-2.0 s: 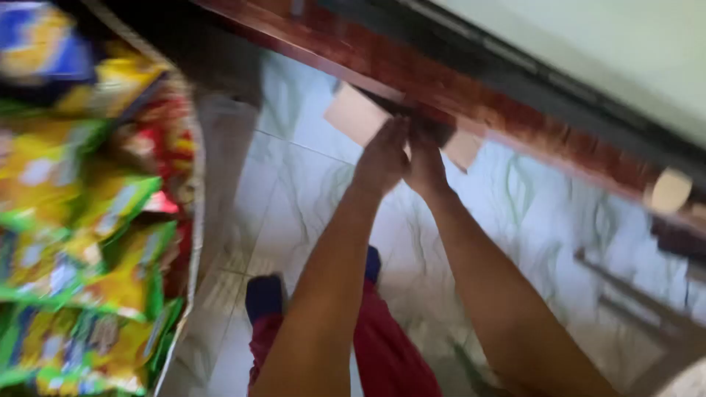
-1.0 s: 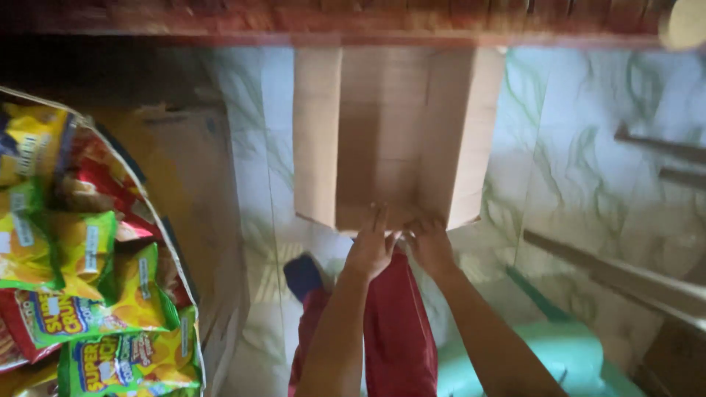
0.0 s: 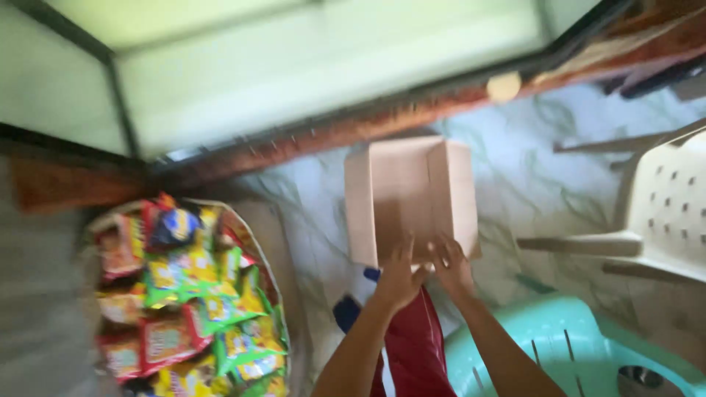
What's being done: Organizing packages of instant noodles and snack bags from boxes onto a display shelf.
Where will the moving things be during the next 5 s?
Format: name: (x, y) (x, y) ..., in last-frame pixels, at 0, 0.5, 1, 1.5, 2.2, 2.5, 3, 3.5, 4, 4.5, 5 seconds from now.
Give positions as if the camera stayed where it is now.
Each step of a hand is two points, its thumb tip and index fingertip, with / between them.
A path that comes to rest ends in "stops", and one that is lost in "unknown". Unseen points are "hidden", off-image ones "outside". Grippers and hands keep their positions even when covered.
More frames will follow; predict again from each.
brown and red Xtra Big noodle packet: hidden hidden hidden hidden hidden hidden (619, 76) (432, 205) (411, 193) (411, 174) (542, 310)
left hand: (431, 266)/(410, 232) (467, 305)/(465, 254) unknown
right hand: (432, 246)/(441, 230) (471, 265)/(466, 244) outside/(691, 101) unknown

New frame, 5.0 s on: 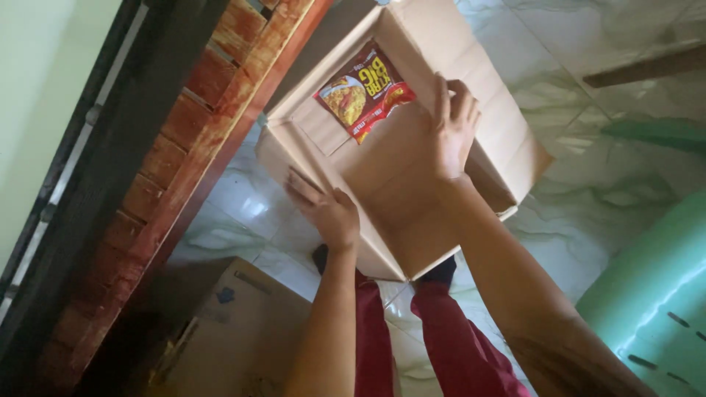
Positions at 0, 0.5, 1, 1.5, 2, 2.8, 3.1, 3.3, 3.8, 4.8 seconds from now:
open brown cardboard box: (397, 143) (406, 168) outside outside outside outside outside outside (697, 289) (648, 243)
teal plastic armchair: (656, 309) (656, 309) (656, 309) (656, 309) (656, 309) (656, 309) (656, 309) outside outside outside
left hand: (334, 187)/(287, 172) (347, 220)/(298, 187) (598, 368)/(515, 297) outside outside (612, 354)/(583, 322) (540, 325)/(524, 299) (580, 301)/(557, 272) (648, 293)/(617, 265) (601, 270)/(572, 251)
right hand: (428, 111)/(441, 75) (479, 135)/(479, 112) outside outside outside (654, 353)/(694, 296) (646, 333)/(682, 292) (646, 332)/(678, 290) (648, 307)/(674, 294) (625, 310)/(630, 276)

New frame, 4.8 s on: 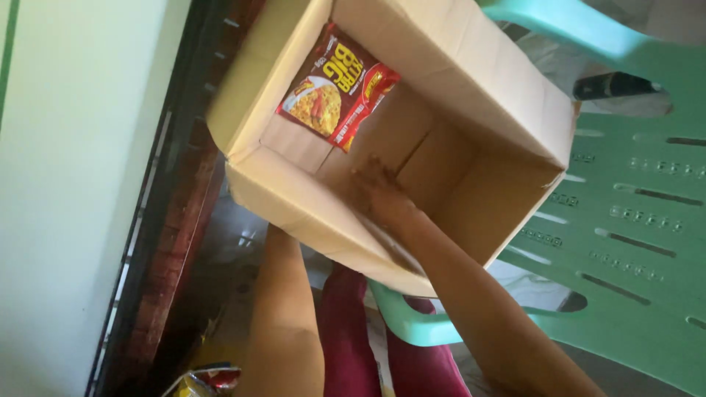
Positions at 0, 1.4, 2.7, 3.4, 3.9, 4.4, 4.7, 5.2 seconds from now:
open brown cardboard box: (397, 143) (249, 135) stops
brown and red Xtra Big noodle packet: (336, 88) (360, 98) (316, 85) (316, 85) (316, 85) (316, 85) (307, 98) (289, 122)
red and yellow pancit canton packet: hidden hidden hidden hidden hidden hidden outside (304, 131)
teal plastic armchair: (607, 215) (443, 151) stops
left hand: (284, 171)/(284, 168) (355, 120)/(321, 65) (285, 163)/(267, 105) unknown
right hand: (369, 196)/(353, 170) (383, 134)/(390, 116) (323, 153)/(325, 124) unknown

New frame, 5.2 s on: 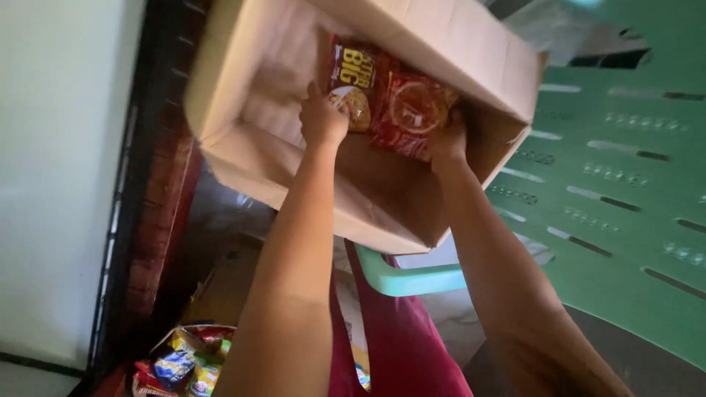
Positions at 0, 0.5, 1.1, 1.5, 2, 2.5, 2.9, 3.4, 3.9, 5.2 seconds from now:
brown and red Xtra Big noodle packet: (355, 86) (348, 85) (350, 77) (353, 92) (352, 103) stops
left hand: (347, 106)/(311, 80) (332, 91)/(321, 46) (332, 107)/(311, 61) (352, 133)/(324, 94) (364, 149)/(348, 115) unknown
right hand: (431, 118)/(435, 106) (423, 125)/(440, 118) (415, 132)/(443, 120) (435, 138)/(460, 121) (459, 152)/(457, 132) unknown

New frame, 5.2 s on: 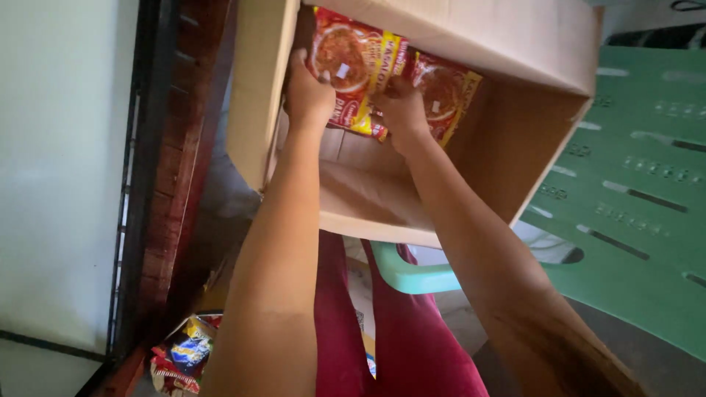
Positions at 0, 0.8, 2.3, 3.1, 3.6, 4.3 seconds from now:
open brown cardboard box: (414, 110) (414, 110) (414, 110) (414, 110) (378, 107) (241, 255)
red and yellow pancit canton packet: (353, 72) (332, 73) (293, 116) stops
left hand: (327, 73)/(303, 51) (338, 101)/(339, 60) (337, 154)/(336, 150) (269, 168)/(241, 150) (244, 158)/(221, 145) (203, 375)/(167, 376)
right hand: (371, 93)/(372, 91) (385, 132)/(384, 93) (392, 180)/(398, 173) (447, 151)/(456, 126) (521, 117)/(530, 111) (333, 200)/(315, 181)

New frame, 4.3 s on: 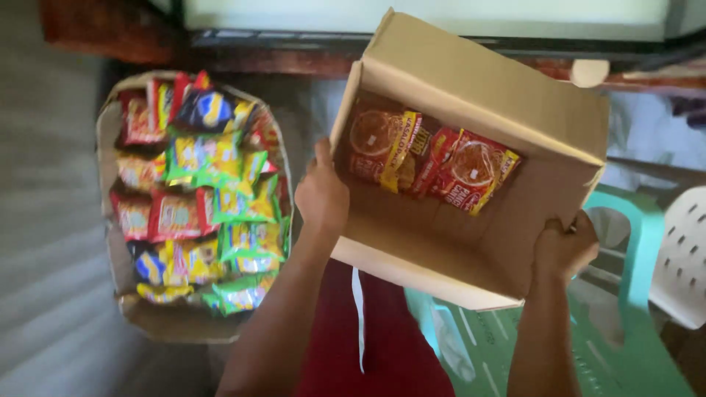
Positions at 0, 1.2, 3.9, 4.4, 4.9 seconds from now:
open brown cardboard box: (461, 171) (220, 130) (241, 136) stops
green and yellow noodle packet: hidden hidden hidden (162, 100) (250, 109)
left hand: (330, 172)/(324, 140) (36, 162)/(7, 138) unknown
right hand: (557, 222)/(561, 207) (261, 134)/(271, 123) unknown

